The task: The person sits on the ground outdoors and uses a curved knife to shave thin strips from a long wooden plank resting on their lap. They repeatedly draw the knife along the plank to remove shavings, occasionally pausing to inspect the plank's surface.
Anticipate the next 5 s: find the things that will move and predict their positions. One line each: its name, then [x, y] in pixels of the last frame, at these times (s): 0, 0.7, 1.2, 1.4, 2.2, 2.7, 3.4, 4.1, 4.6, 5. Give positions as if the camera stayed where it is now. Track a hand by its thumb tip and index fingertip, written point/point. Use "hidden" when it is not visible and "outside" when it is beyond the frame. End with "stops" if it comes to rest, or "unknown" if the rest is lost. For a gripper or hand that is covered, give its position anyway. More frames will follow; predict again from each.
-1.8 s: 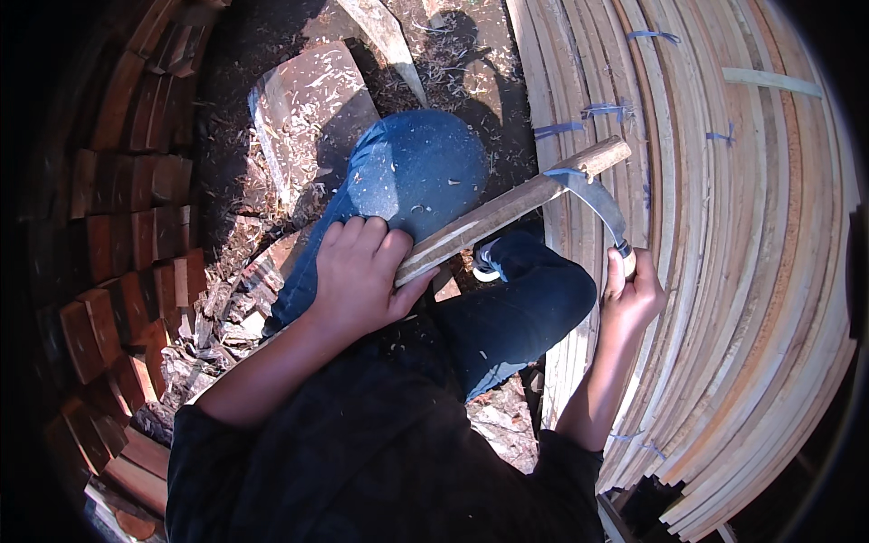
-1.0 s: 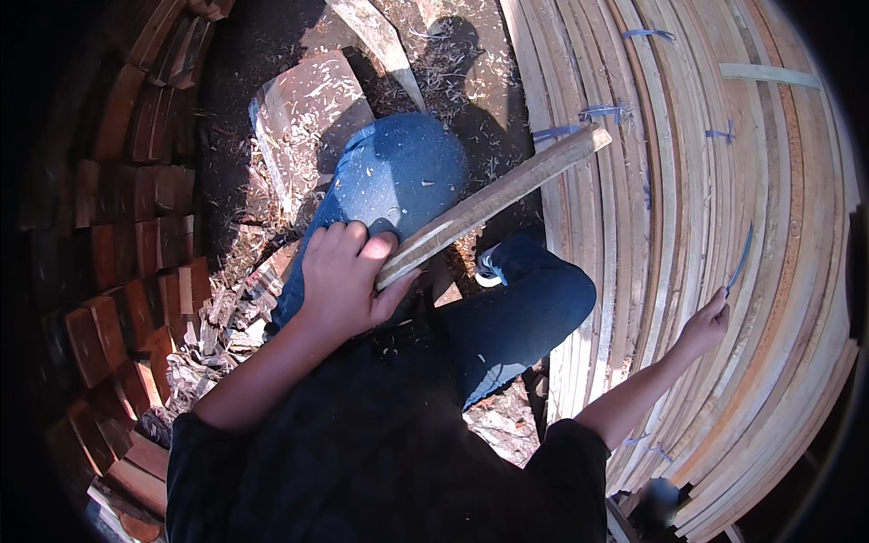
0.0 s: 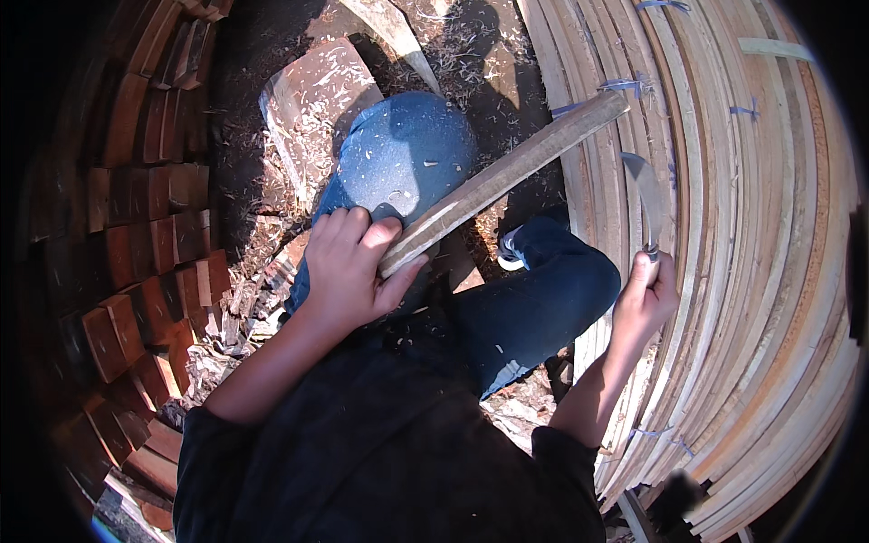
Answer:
long narrow wooden plank: [472, 195] [473, 193] [475, 191] [471, 190] [467, 185] [476, 187] [458, 199] [456, 192] [467, 190] [461, 176]
curved knife with wooden handle: [652, 210] [607, 157] [703, 202] [563, 167] [529, 190] [594, 170] [526, 190] [508, 185] [572, 177] [538, 170]
left hand: [413, 257]/[390, 231] [410, 256]/[388, 229] [411, 257]/[388, 230] [408, 255]/[386, 229] [406, 253]/[385, 229] [418, 254]/[395, 230] [414, 254]/[389, 232] [413, 251]/[390, 231] [413, 249]/[389, 234] [406, 240]/[385, 229]
right hand: [642, 250]/[643, 258] [605, 210]/[623, 225] [677, 238]/[664, 255] [572, 223]/[589, 232] [543, 241]/[562, 253] [605, 213]/[629, 232] [558, 231]/[590, 239] [533, 228]/[561, 233] [553, 208]/[546, 234] [526, 211]/[528, 229]

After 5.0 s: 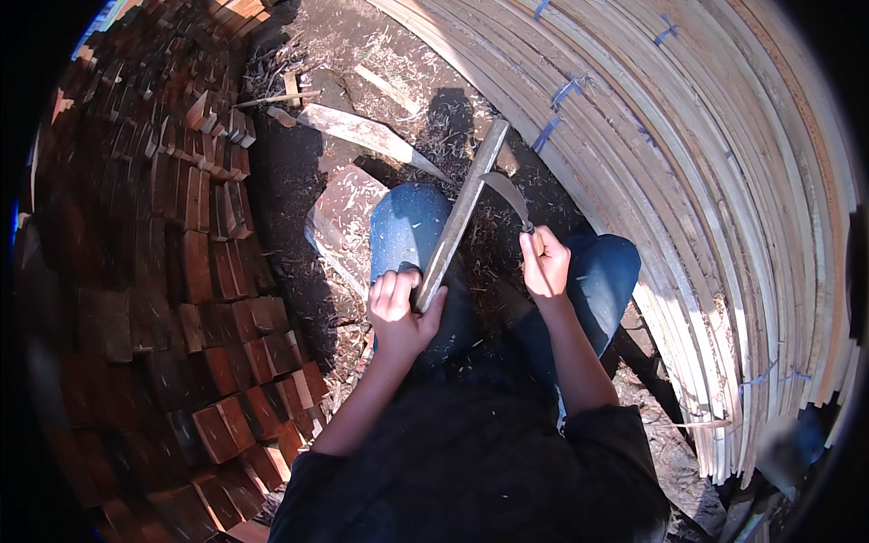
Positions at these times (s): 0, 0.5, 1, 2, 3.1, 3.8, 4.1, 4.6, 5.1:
long narrow wooden plank: [455, 228] [450, 230] [437, 268] [428, 283] [447, 264] [449, 260] [452, 264] [457, 257] [455, 254]
curved knife with wooden handle: [515, 198] [641, 163] [607, 174] [464, 254] [536, 152] [517, 174] [531, 172] [565, 166] [550, 137]
left hand: [438, 288]/[418, 283] [437, 290]/[415, 285] [411, 338]/[391, 333] [409, 339]/[392, 343] [416, 339]/[395, 343] stops
right hand: [521, 233]/[532, 246] [634, 189]/[626, 211] [608, 205]/[611, 230] [488, 276]/[501, 265] [555, 184]/[577, 187] [535, 200]/[561, 202] [559, 182]/[583, 189] [588, 197]/[607, 208] [567, 159]/[597, 166]

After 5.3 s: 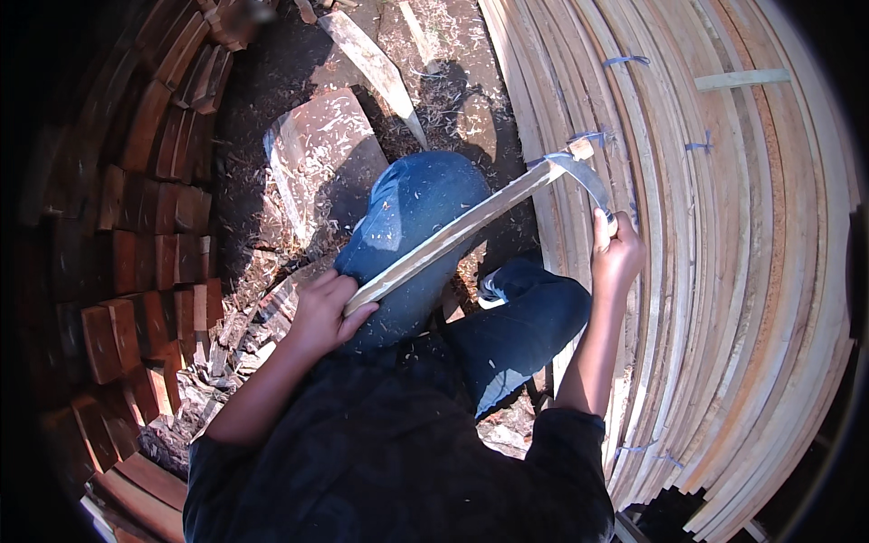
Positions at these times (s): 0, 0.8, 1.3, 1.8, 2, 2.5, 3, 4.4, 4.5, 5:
curved knife with wooden handle: [589, 181] [471, 236] [469, 237] [519, 212] [514, 211] [478, 231] [558, 189] [716, 221] [671, 208] [586, 189]
right hand: [591, 209]/[607, 230] [492, 262]/[519, 274] [505, 255]/[532, 265] [525, 245]/[548, 260] [519, 250]/[540, 265] [518, 242]/[541, 255] [562, 217]/[580, 234] [693, 238]/[676, 263] [656, 235]/[647, 258] [582, 208]/[600, 225]

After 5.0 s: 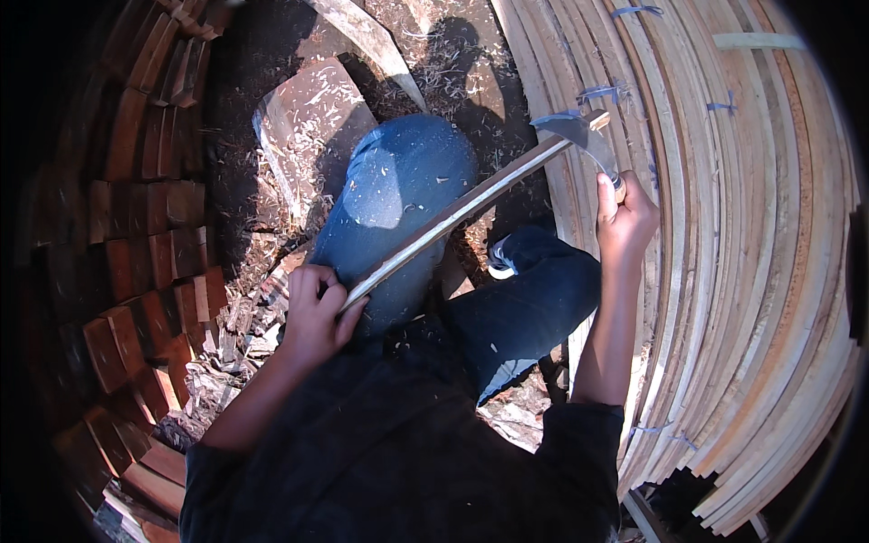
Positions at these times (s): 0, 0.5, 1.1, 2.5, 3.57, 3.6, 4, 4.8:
long narrow wooden plank: [444, 223] [431, 234] [437, 227] [425, 245] [430, 228] [432, 227] [429, 225] [429, 240]
curved knife with wooden handle: [597, 149] [761, 250] [623, 252] [568, 190] [413, 250] [414, 250] [414, 249] [602, 249]
left hand: [361, 301]/[342, 298] [363, 301]/[344, 297] [365, 307]/[338, 274] [349, 315]/[323, 301] stops
right hand: [593, 172]/[616, 192] [744, 262]/[721, 282] [617, 270]/[597, 295] [573, 216]/[594, 232] [426, 292]/[458, 293] [424, 294]/[452, 293] [421, 303]/[434, 295] [582, 291]/[567, 296]

